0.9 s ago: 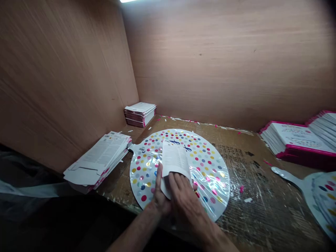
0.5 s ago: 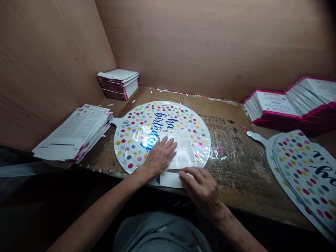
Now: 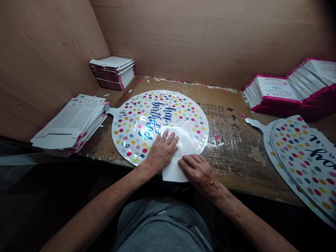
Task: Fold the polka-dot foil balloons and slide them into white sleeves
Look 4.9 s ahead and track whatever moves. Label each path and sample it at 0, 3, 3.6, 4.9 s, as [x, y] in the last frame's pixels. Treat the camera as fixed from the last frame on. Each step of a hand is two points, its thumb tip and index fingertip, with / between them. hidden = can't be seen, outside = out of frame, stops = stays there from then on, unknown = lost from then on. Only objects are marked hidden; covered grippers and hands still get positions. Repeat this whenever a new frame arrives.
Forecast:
white paper sleeve: [180, 150] [109, 65] [114, 62] [114, 62]
polka-dot foil balloon: [160, 127] [160, 127] [166, 133] [177, 131]
left hand: [176, 147]/[178, 139] [97, 64]/[99, 70] [123, 146]/[122, 153] [167, 151]/[156, 140]
right hand: [182, 165]/[180, 165] [131, 163]/[136, 166] [111, 127]/[113, 127] [175, 124]/[179, 113]

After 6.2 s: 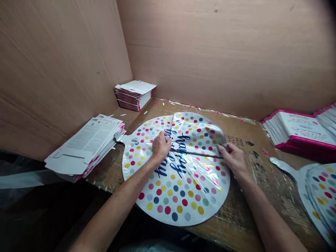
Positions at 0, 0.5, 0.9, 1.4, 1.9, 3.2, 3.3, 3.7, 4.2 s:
polka-dot foil balloon: [195, 136] [194, 133] [192, 134] [205, 150] [210, 153] [177, 168] [173, 166] [166, 159] [171, 161]
left hand: [169, 139]/[168, 135] [177, 146]/[173, 136] [179, 142]/[169, 133] [178, 134]/[175, 140] [185, 127]/[178, 124] [158, 186]/[162, 180] [156, 177]/[157, 170] [162, 166]/[158, 150] [149, 163]/[167, 161]
right hand: [218, 143]/[217, 142] [206, 154]/[197, 140] [208, 147]/[202, 143] [229, 172]/[223, 168] [226, 183]/[220, 167] [188, 185]/[183, 182] [184, 171]/[184, 177] [177, 158]/[183, 162] [170, 183]/[161, 177]

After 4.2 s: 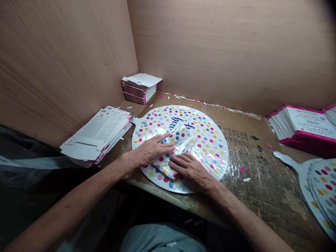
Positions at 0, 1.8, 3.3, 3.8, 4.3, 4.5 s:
white paper sleeve: [94, 133] hidden [172, 136] [168, 133] [175, 144] [190, 158]
polka-dot foil balloon: [176, 152] [189, 158] [178, 173] [171, 168] hidden hidden
right hand: [176, 170]/[167, 165] [190, 147]/[193, 149] [180, 181]/[178, 161] [175, 172]/[170, 154] unknown

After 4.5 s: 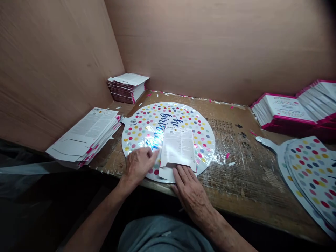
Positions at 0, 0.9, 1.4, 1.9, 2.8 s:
white paper sleeve: [177, 149] [195, 171] [196, 173] [191, 166] [165, 134]
left hand: [165, 149]/[160, 157] [191, 168]/[190, 156] [191, 171]/[190, 161] [181, 186]/[177, 187] [159, 147]/[158, 146]
right hand: [174, 183]/[170, 170] [188, 184]/[193, 185] [209, 212]/[204, 197] [199, 192]/[198, 188] [164, 155]/[167, 156]

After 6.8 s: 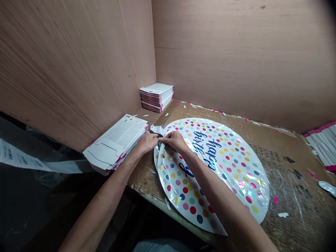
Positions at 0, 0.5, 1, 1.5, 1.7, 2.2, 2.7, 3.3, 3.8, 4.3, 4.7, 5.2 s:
polka-dot foil balloon: [210, 169] [211, 172] [206, 158] [216, 167] [220, 170] [237, 170] [227, 146] [215, 140] [218, 138] [210, 153] [201, 169] [187, 156]
left hand: [156, 140]/[158, 142] [156, 137]/[156, 138] [211, 243]/[196, 226] [236, 242]/[214, 190] [211, 211]/[199, 186] [235, 182]/[219, 195] [203, 156]/[200, 155] [193, 142]/[191, 134] [200, 153]/[197, 141] [204, 160]/[199, 141] [186, 180]/[191, 176] [170, 159]/[165, 147]
right hand: [161, 140]/[164, 144] [173, 138]/[174, 142] [224, 149]/[226, 156] [249, 156]/[253, 149] [221, 163]/[221, 152] [242, 210]/[260, 191] [232, 144]/[229, 148] [248, 148]/[247, 147] [245, 151]/[247, 141] unknown

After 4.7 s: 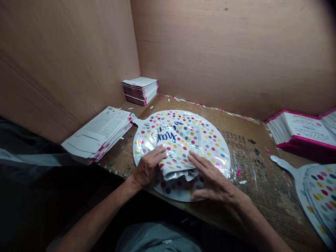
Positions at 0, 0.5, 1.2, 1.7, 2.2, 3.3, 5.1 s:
white paper sleeve: [97, 132] [97, 132] [97, 132] [97, 132] [97, 132] hidden [161, 138]
polka-dot foil balloon: [178, 153] [167, 144] [164, 146] [165, 136] [162, 138] [182, 168] [171, 180]
left hand: [165, 162]/[170, 158] [152, 147]/[147, 136] [150, 149]/[165, 147] [154, 136]/[150, 131] [156, 134]/[149, 132] unknown
right hand: [189, 189]/[185, 158] [177, 141]/[183, 149] [172, 168]/[162, 163] [176, 132]/[180, 137] [164, 131]/[166, 131] [181, 152]/[186, 158] [167, 164]/[173, 169]

